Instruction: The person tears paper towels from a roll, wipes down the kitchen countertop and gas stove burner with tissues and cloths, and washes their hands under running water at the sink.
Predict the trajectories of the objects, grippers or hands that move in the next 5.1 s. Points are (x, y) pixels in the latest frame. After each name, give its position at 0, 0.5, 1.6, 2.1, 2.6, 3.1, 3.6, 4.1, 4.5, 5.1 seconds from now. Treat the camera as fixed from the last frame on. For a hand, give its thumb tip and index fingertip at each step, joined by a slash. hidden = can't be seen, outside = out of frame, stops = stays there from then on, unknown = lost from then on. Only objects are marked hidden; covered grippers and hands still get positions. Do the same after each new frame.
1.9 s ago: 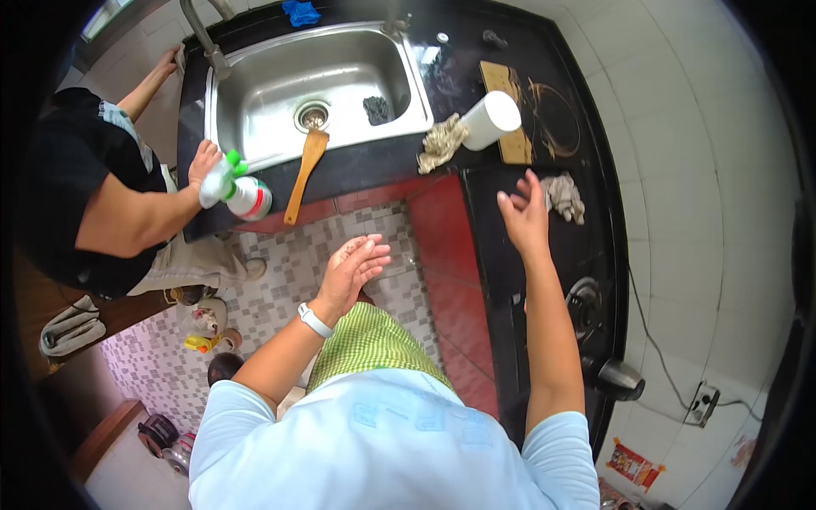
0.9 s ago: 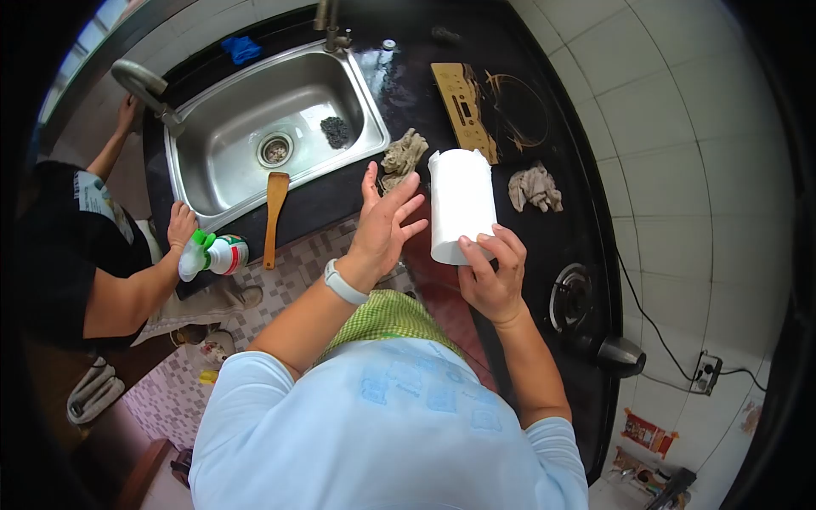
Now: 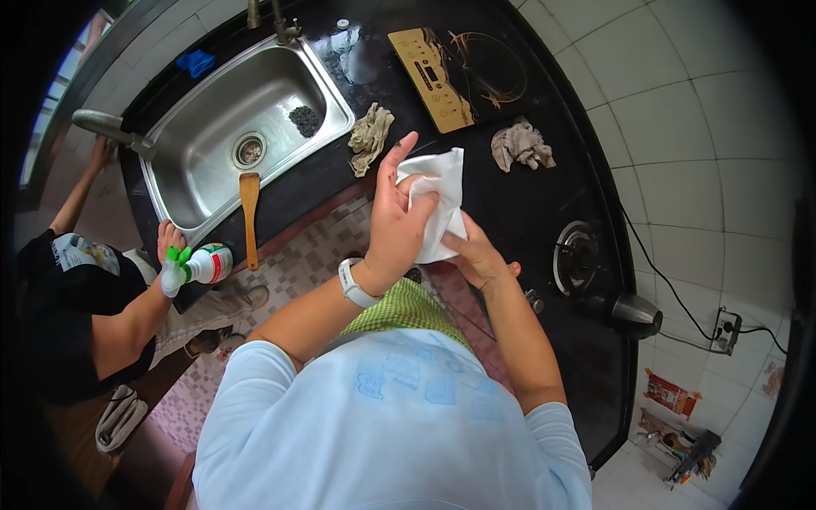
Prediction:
white paper towel roll: (441, 236) (495, 185) (497, 223) (478, 238) (507, 173) (502, 171) (497, 167) stops
crumpled white paper towel sheet: (433, 194) (424, 200) (425, 243) (412, 250) (383, 185) (371, 192) (444, 222) (534, 272) (518, 312) (571, 324)
left hand: (430, 188)/(412, 139) (400, 217)/(403, 165) (399, 241)/(418, 186) (391, 252)/(404, 241) (348, 188)/(364, 162) (359, 202)/(361, 192) (437, 229)/(442, 221) (492, 291)/(509, 266) (521, 336)/(533, 327) (544, 305)/(556, 288)
right hand: (442, 223)/(441, 202) (539, 206)/(492, 180) (521, 225)/(481, 207) (500, 227)/(469, 221) (490, 189)/(532, 173) (476, 179)/(512, 177) (438, 255)/(458, 206) (537, 277)/(543, 263) (529, 319)/(543, 307) (573, 324)/(576, 312)

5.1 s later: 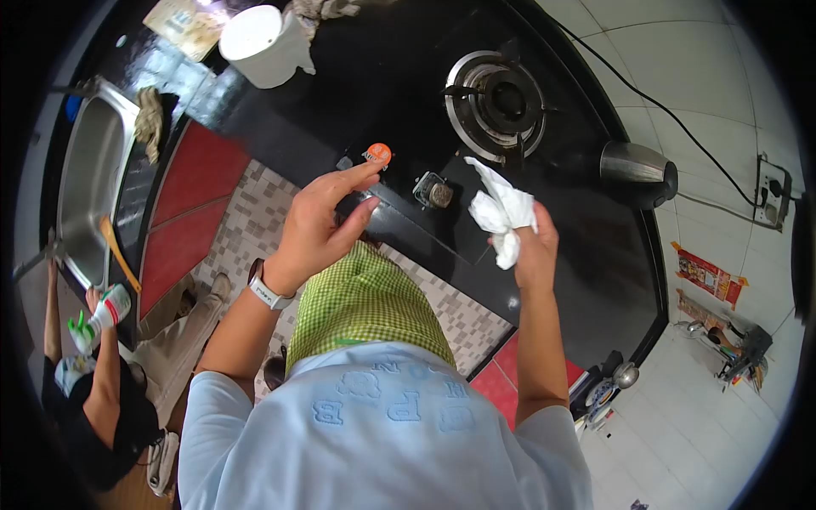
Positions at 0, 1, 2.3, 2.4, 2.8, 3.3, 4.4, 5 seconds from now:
crumpled white paper towel sheet: (501, 212) (541, 94) (513, 91) (513, 95) (510, 100) (529, 99) (508, 96) (503, 103)
left hand: (379, 201)/(389, 163) (386, 105)/(392, 97) (410, 131)/(420, 123) (407, 131)/(417, 123) (398, 130)/(405, 124) (380, 122)/(387, 114) (393, 126)/(398, 121) (395, 126)/(401, 116)
right hand: (505, 211)/(506, 189) (558, 100)/(560, 85) (529, 102)/(508, 78) (528, 102)/(507, 77) (522, 104)/(513, 86) (544, 98)/(545, 88) (521, 99)/(504, 83) (514, 97)/(509, 84)

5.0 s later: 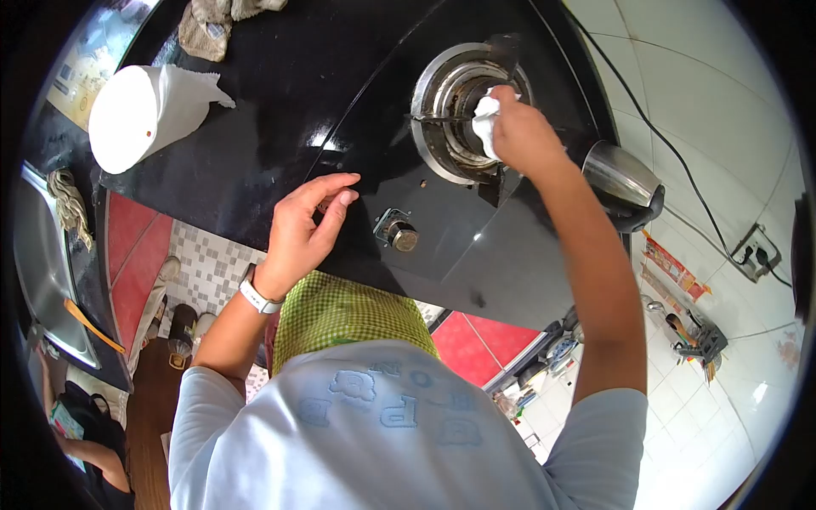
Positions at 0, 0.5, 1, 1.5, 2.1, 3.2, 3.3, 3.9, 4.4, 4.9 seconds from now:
crumpled white paper towel sheet: (487, 121) (546, 134) (564, 169) (462, 228) (437, 241) (525, 149) (516, 138) (483, 141) (504, 145) (500, 99)
left hand: (347, 193)/(354, 176) (308, 208)/(313, 189) (369, 230)/(378, 214) (434, 218)/(435, 201) (418, 242)/(432, 233) (408, 214)/(410, 194) (404, 212)/(405, 191) unknown
right hand: (504, 116)/(498, 93) (569, 142)/(571, 131) (588, 187)/(587, 176) (491, 231)/(481, 219) (456, 227)/(436, 209) (531, 162)/(533, 141) (525, 148)/(527, 131) (491, 143)/(488, 131) (522, 143)/(520, 133) (502, 98)/(514, 88)

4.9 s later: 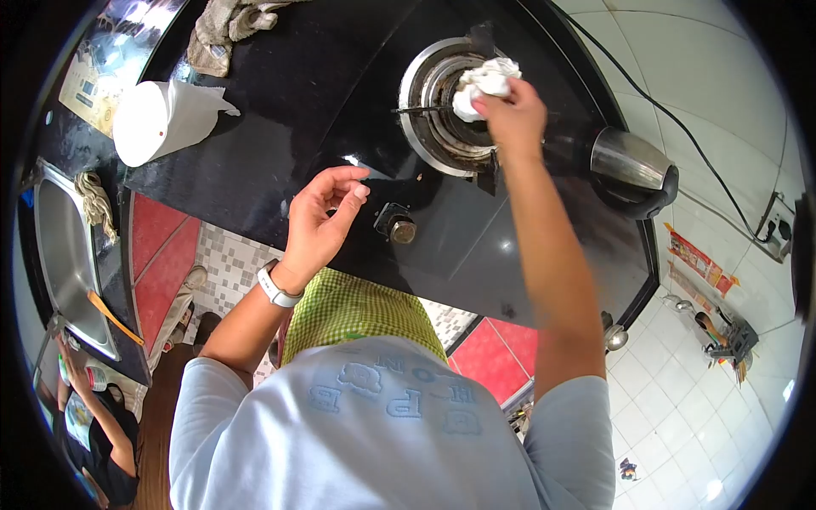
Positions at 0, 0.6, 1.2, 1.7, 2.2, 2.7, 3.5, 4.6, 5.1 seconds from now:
crumpled white paper towel sheet: (483, 87) (470, 96) (487, 68) (512, 105) (492, 149) (371, 194) (393, 102) (425, 94) (470, 53)
left hand: (363, 188)/(365, 170) (365, 195)/(368, 177) (356, 195)/(359, 178) (337, 206)/(340, 190) (372, 197)/(377, 173) (322, 173)/(326, 165) (378, 116)/(384, 83) (413, 77)/(439, 84) (456, 49)/(464, 39)
right hand: (483, 86)/(496, 75) (475, 101)/(481, 85) (482, 68)/(492, 65) (511, 118)/(521, 110) (488, 162)/(505, 136) (382, 223)/(389, 193) (453, 231)/(452, 199) (434, 263)/(426, 242) (446, 261)/(440, 242)

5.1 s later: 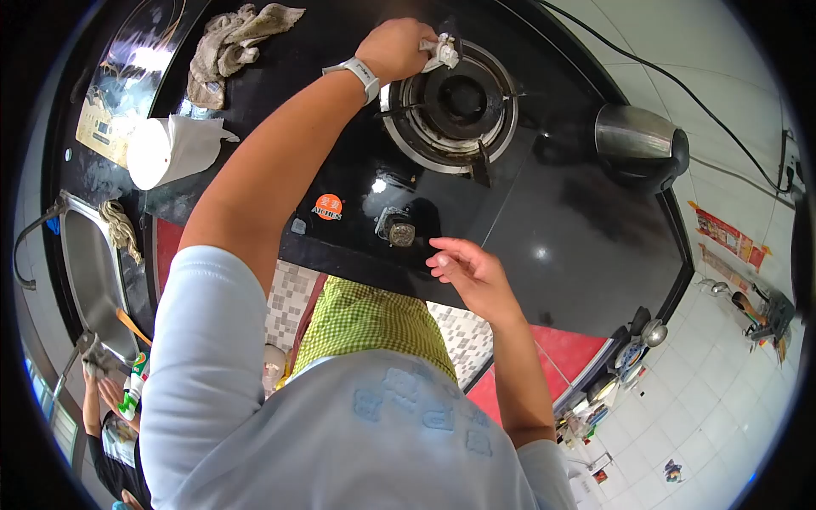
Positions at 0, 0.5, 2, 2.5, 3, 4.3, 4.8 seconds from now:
crumpled white paper towel sheet: (441, 52) (411, 93) (398, 67) (417, 221) (534, 145) (504, 74) (521, 32)
left hand: (426, 50)/(433, 39) (398, 87)/(405, 81) (395, 78)/(387, 61) (423, 230)/(421, 199) (404, 224)/(409, 185) (325, 201)/(326, 191) (359, 207)/(360, 195)
right hand: (442, 258)/(436, 240) (445, 270)/(438, 252) (454, 291)/(447, 274) (424, 250)/(442, 191) (510, 172)/(526, 132) (509, 84)/(513, 72) (510, 45)/(516, 31)

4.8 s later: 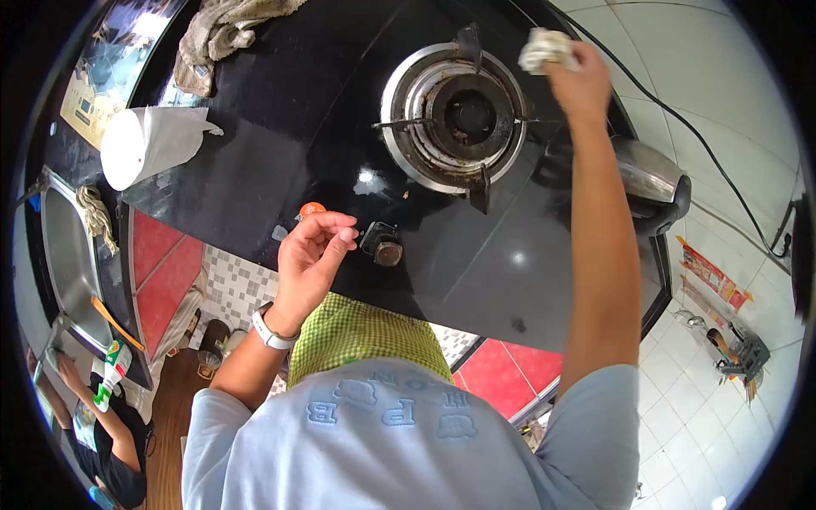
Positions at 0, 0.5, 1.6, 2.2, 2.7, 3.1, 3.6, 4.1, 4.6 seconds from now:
crumpled white paper towel sheet: (546, 51) (531, 199) (523, 155) (493, 168) (507, 240) (510, 238) (499, 248) (457, 230) (450, 221)
left hand: (347, 230)/(349, 216) (428, 223)/(451, 179) (376, 268)/(384, 240) (400, 284)/(412, 265) (450, 213)/(447, 157) (413, 316)/(409, 285) (350, 323)/(348, 300) (345, 273)/(344, 248) (394, 205)/(398, 184)
right hand: (531, 64)/(541, 49) (532, 210)/(546, 192) (524, 172)/(533, 156) (508, 168)/(505, 149) (505, 242)/(508, 217) (504, 237)/(513, 210) (494, 257)/(508, 237) (454, 240)/(475, 224) (444, 235)/(467, 225)

